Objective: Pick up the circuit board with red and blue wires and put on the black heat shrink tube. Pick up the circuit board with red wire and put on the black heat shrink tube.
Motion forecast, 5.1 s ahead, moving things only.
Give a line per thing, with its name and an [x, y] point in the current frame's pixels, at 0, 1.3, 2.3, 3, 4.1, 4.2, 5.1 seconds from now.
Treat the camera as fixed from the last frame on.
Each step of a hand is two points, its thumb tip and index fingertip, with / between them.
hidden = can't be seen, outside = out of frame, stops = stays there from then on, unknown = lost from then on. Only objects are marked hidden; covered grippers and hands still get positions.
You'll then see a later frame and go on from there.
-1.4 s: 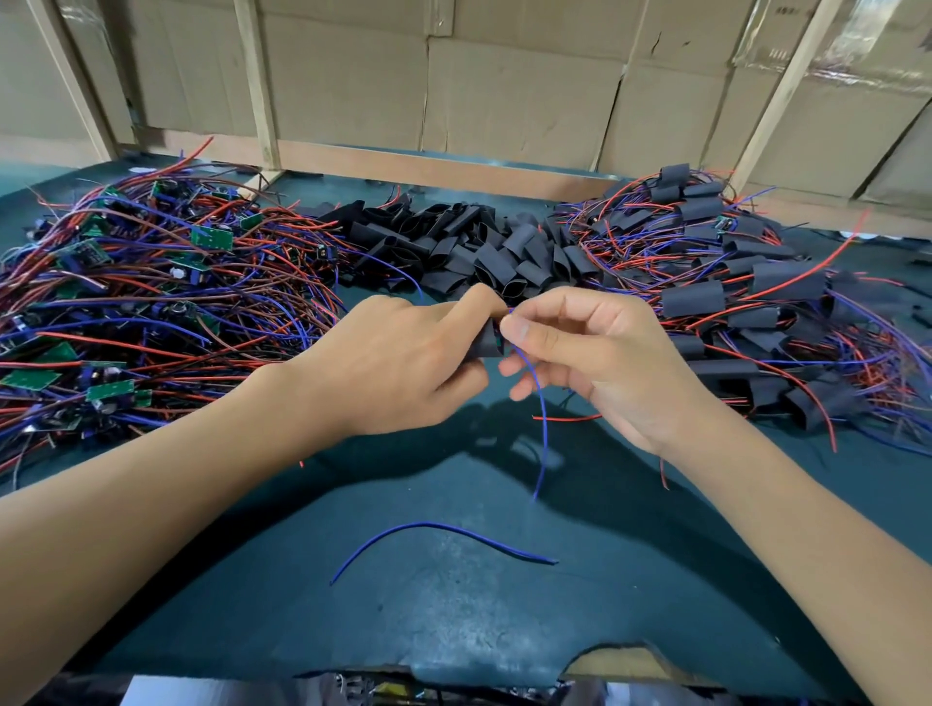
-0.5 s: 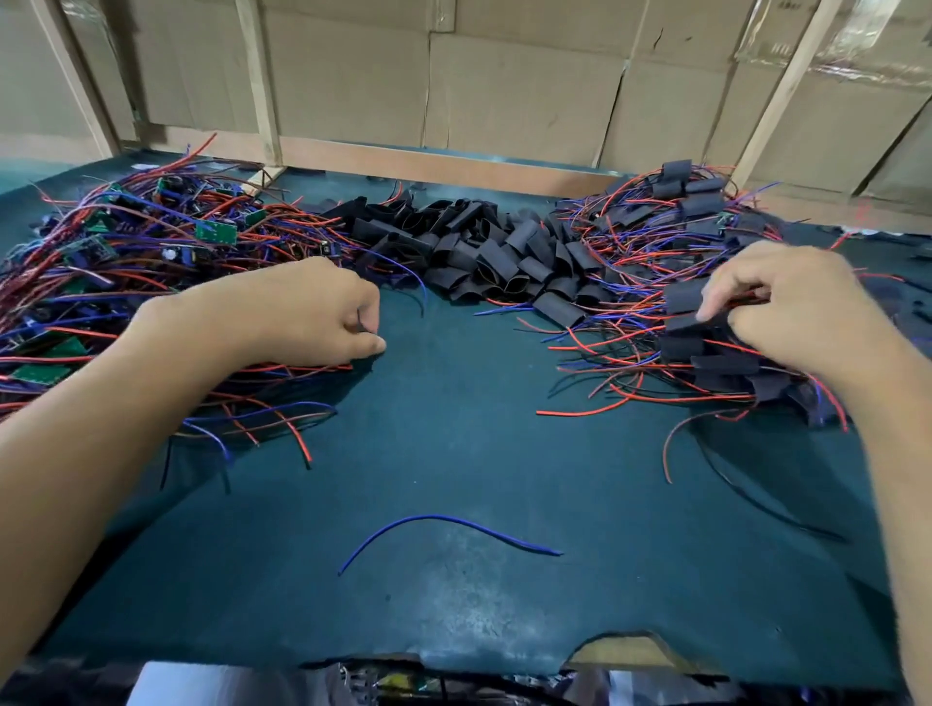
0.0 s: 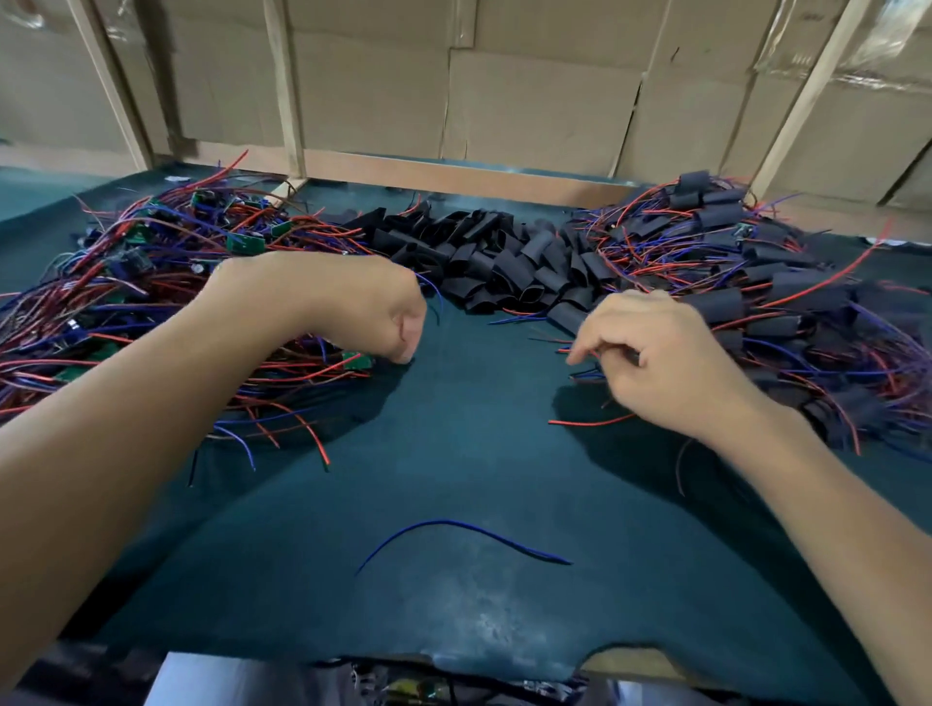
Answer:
small circuit board with red and blue wires: hidden [607, 249] [680, 270] [685, 274] [736, 273] [747, 272] [679, 279]
black heat shrink tube: hidden hidden hidden [473, 317] [545, 329] [546, 329] [531, 320]
left hand: [401, 342]/[406, 356] [614, 265]/[620, 284] [463, 322]/[483, 281] [478, 335]/[468, 291] [533, 343]/[559, 300] [535, 344]/[557, 301] [530, 325]/[545, 306]
right hand: [620, 351]/[573, 361] [558, 306]/[551, 325] [585, 302]/[593, 296] [585, 305]/[604, 295] [609, 276]/[609, 269] [617, 269]/[615, 263] [560, 320]/[560, 308]

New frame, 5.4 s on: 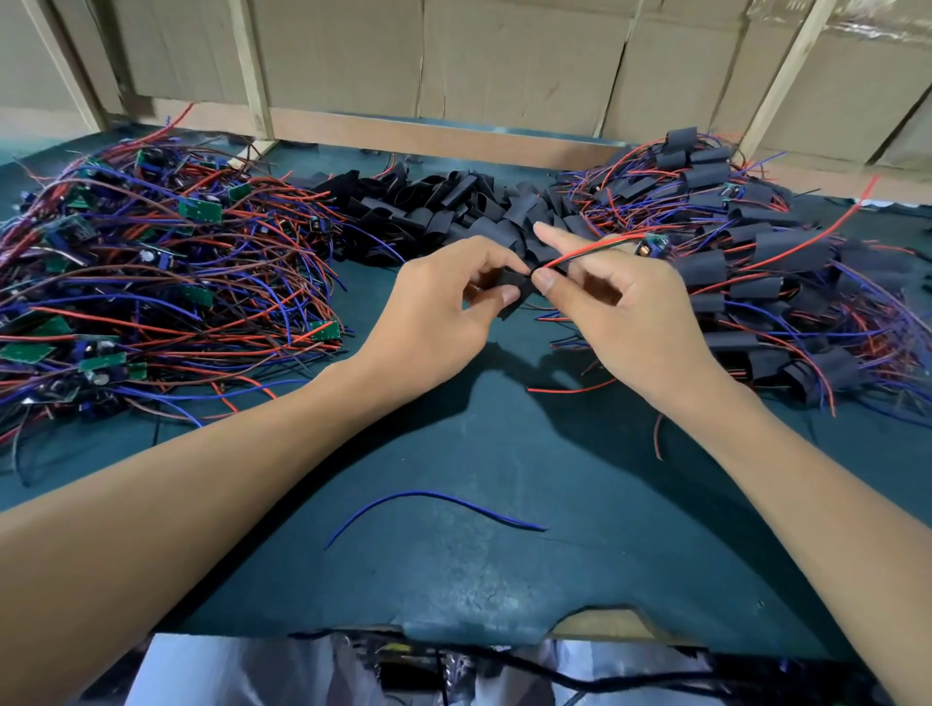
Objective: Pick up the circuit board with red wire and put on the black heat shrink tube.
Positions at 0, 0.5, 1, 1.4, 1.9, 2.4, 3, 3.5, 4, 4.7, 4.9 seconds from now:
small circuit board with red and blue wires: [654, 245] [664, 239] [633, 242] [612, 244] [582, 238] [573, 242] [576, 241] [578, 237] [580, 238] [618, 242] [610, 230]
left hand: [505, 292]/[520, 271] [516, 288]/[525, 253] [520, 301]/[534, 257] [522, 299]/[531, 249] [513, 294]/[526, 253] [512, 291]/[522, 252] [514, 290]/[526, 253] [505, 286]/[522, 257] [506, 288]/[526, 258] [510, 293]/[535, 258] [496, 283]/[521, 258]
right hand: [541, 272]/[560, 306] [575, 251]/[557, 254] [554, 256]/[531, 258] [559, 247]/[540, 263] [536, 257]/[517, 219] [532, 261]/[520, 219] [537, 257]/[524, 217] [537, 254]/[521, 214] [535, 256]/[523, 214] [554, 266]/[539, 252] [545, 267]/[538, 242]

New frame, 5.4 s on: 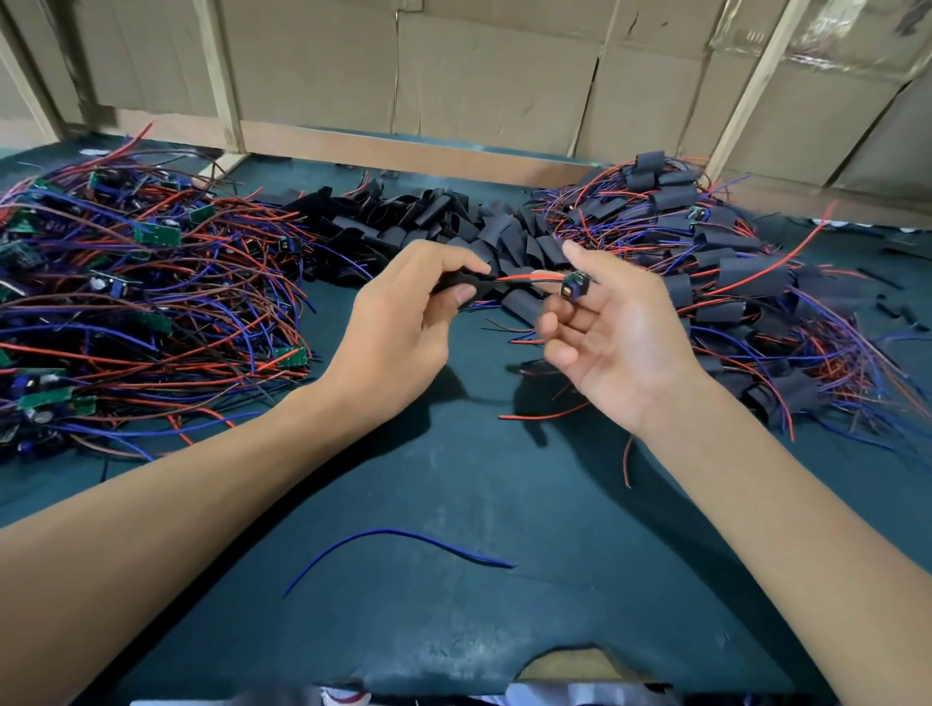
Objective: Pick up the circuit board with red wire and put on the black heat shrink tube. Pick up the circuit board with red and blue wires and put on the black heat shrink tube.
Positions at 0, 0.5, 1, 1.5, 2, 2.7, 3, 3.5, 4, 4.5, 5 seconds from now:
small circuit board with red and blue wires: [574, 285] [531, 278] [527, 272] [534, 266] [517, 286] [506, 288] [509, 291] hidden hidden hidden hidden
black heat shrink tube: [463, 284] [474, 284] [482, 286] [491, 286] [487, 287] [498, 289] [503, 294] hidden hidden hidden hidden
small circuit board with red and blue wires: hidden hidden hidden hidden hidden hidden hidden hidden hidden [489, 286] [471, 272]
left hand: [451, 286]/[471, 263] [464, 290]/[482, 254] [479, 304]/[490, 258] [489, 306]/[500, 255] [477, 301]/[491, 251] [479, 301]/[494, 260] [501, 311]/[505, 256] [381, 304]/[347, 290] [424, 289]/[404, 291] [482, 333]/[493, 278] [485, 277]/[467, 253]
right hand: [557, 256]/[536, 281] [535, 258]/[542, 277] [541, 258]/[533, 276] [551, 267]/[548, 271] [533, 284]/[530, 292] [518, 291]/[513, 288] [524, 285]/[537, 285] [769, 263]/[884, 226] [584, 268]/[587, 218] [524, 308]/[510, 291] [555, 292]/[551, 235]

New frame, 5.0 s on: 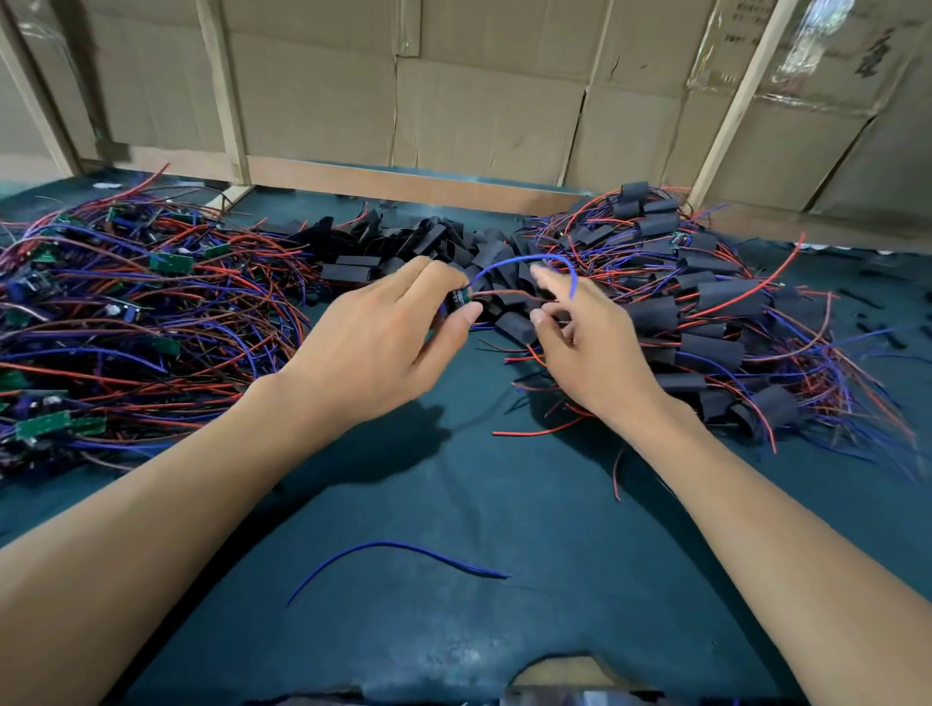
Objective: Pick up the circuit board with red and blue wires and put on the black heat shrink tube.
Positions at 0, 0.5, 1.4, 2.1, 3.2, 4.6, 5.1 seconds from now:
small circuit board with red and blue wires: [460, 297] [383, 248] [366, 275] [317, 256] [377, 289] [471, 318] [595, 285]
black heat shrink tube: [515, 328] [515, 332] [527, 310] [524, 325] [513, 332] [494, 326] [605, 285]
left hand: [472, 302]/[457, 280] [424, 248]/[451, 246] [456, 281]/[465, 310] [431, 279]/[423, 276] [483, 313]/[478, 327] [471, 291]/[447, 320] [466, 366]/[460, 318]
right hand: [543, 315]/[537, 262] [527, 333]/[522, 325] [535, 319]/[549, 319] [509, 354]/[522, 296] [501, 348]/[505, 317] [482, 346]/[489, 302] [586, 299]/[588, 263]

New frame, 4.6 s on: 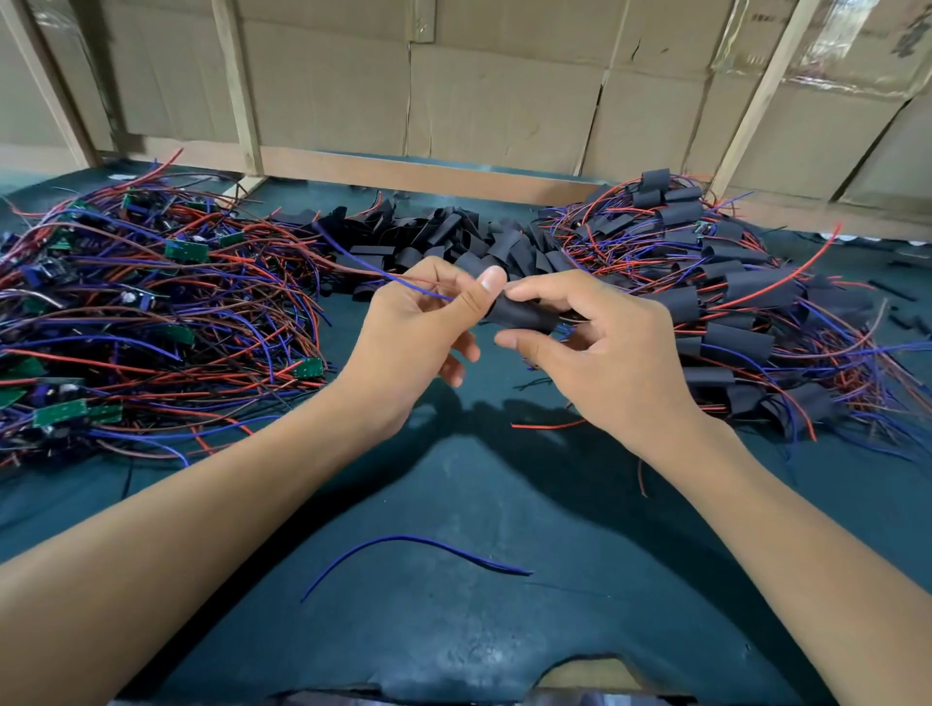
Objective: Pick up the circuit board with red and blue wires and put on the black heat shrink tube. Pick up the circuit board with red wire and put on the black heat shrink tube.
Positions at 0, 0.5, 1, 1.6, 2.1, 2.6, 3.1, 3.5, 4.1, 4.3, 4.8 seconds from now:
small circuit board with red and blue wires: [495, 306] [623, 272] hidden hidden hidden hidden hidden hidden hidden hidden hidden
black heat shrink tube: [520, 313] [635, 272] hidden hidden hidden hidden hidden hidden hidden hidden hidden
black heat shrink tube: hidden hidden hidden [502, 346] [528, 337] [520, 327] [552, 311] [547, 302] [508, 340] [485, 362] [472, 384]
small circuit board with red wire: hidden hidden hidden hidden hidden [403, 270] [429, 266] [451, 262] [387, 208] [386, 211] [376, 210]
left hand: [495, 277]/[471, 307] [489, 355]/[481, 307] [405, 336]/[379, 312] [521, 354]/[489, 313] [361, 360]/[334, 322] [412, 289]/[419, 272] [493, 300]/[510, 264] [469, 254]/[493, 235] [386, 216]/[423, 201] [391, 210]/[426, 196] [378, 210]/[413, 191]
right hand: [506, 334]/[513, 289] [613, 287]/[616, 250] [643, 271]/[641, 242] [523, 378]/[521, 351] [523, 372]/[525, 318] [514, 355]/[513, 300] [543, 339]/[546, 287] [535, 329]/[542, 272] [499, 376]/[500, 323] [483, 395]/[474, 342] [477, 416]/[457, 359]

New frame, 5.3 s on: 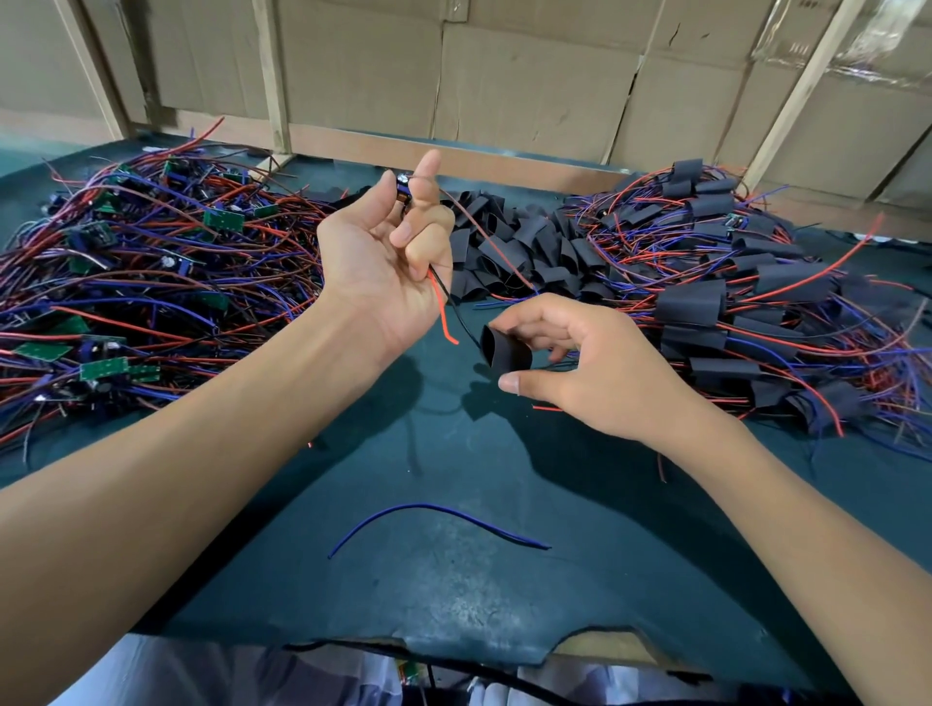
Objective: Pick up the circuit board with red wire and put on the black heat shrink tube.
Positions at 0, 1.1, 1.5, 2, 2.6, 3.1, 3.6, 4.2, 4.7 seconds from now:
black heat shrink tube: [505, 352] [482, 349] [492, 333] [538, 281] [564, 282] [563, 277] [557, 283] [621, 266] [738, 258]
small circuit board with red wire: [403, 186] [432, 151] [389, 154] [505, 221] [533, 261] [533, 260] [531, 267] [585, 263] [706, 257]
left hand: [409, 188]/[445, 169] [424, 155]/[464, 145] [406, 156]/[423, 129] [513, 224]/[539, 216] [530, 256]/[515, 259] [531, 252]/[525, 257] [534, 266]/[530, 272] [504, 251]/[509, 256] [326, 296]/[331, 285]
right hand: [504, 385]/[495, 326] [484, 391]/[475, 335] [497, 359]/[482, 329] [525, 305]/[540, 261] [551, 307]/[566, 251] [556, 301]/[569, 249] [552, 308]/[558, 259] [613, 286]/[608, 243] [725, 291]/[714, 245]

